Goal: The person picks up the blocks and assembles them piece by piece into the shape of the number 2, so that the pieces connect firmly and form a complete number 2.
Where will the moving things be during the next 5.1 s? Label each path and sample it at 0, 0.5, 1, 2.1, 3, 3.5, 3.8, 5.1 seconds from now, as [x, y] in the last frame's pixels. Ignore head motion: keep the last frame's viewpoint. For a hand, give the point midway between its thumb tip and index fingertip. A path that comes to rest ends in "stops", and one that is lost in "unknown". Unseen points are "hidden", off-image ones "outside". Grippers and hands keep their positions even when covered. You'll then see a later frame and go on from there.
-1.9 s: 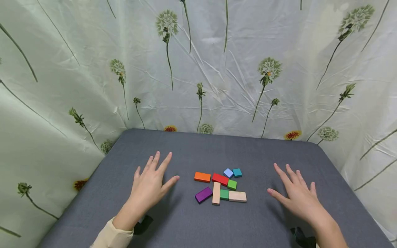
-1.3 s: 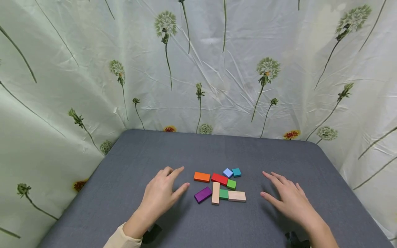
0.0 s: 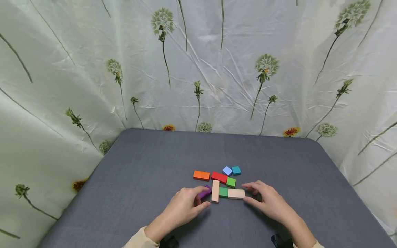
left hand: [208, 201] [209, 200] [211, 201] [212, 204] [209, 205] [211, 208] [212, 209] [202, 208]

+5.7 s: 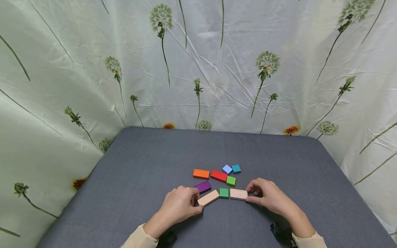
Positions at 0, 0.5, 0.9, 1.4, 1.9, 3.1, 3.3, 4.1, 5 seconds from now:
long natural wood block: [208, 198] [208, 201] [207, 203] [206, 207] [206, 207] [206, 207] stops
short natural wood block: [239, 194] [239, 195] [239, 196] [240, 196] [240, 198] [235, 208] [233, 209] [228, 211] [228, 212]
right hand: [245, 199] [246, 200] [246, 200] [245, 200] [247, 203] [243, 212] [241, 214] [235, 216] [235, 216]

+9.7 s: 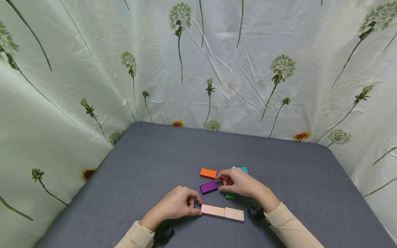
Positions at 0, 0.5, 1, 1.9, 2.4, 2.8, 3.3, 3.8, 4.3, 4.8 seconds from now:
purple rectangular block: [208, 187] [209, 187] [209, 187] [210, 188] [210, 191] [211, 193] [209, 195] stops
right hand: [216, 187] [214, 187] [214, 187] [216, 187] [216, 190] [216, 193] [215, 195] stops

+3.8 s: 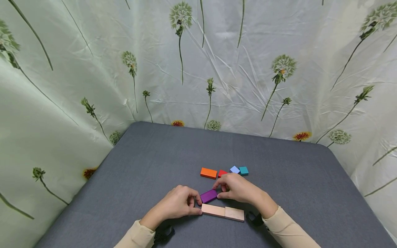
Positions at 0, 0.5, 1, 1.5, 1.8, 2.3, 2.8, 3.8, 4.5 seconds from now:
red rectangular block: [223, 174] [223, 174] [223, 174] [223, 174] [223, 174] [223, 174] [223, 174] [226, 177] [224, 182]
right hand: [214, 195] [213, 195] [213, 195] [214, 194] [216, 192] [221, 188] [227, 184] [229, 180] [227, 183]

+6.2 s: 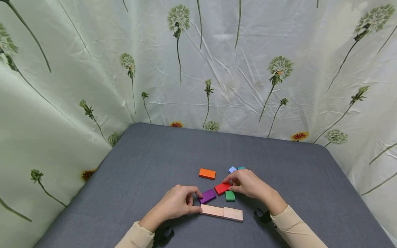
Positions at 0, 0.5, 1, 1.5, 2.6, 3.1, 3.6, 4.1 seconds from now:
dark green square block: [230, 196] [230, 196] [230, 196] [230, 196] [228, 198] [231, 196] [236, 195] [240, 194]
right hand: [225, 188] [225, 188] [223, 189] [223, 189] [223, 194] [226, 194] [232, 191] [234, 189]

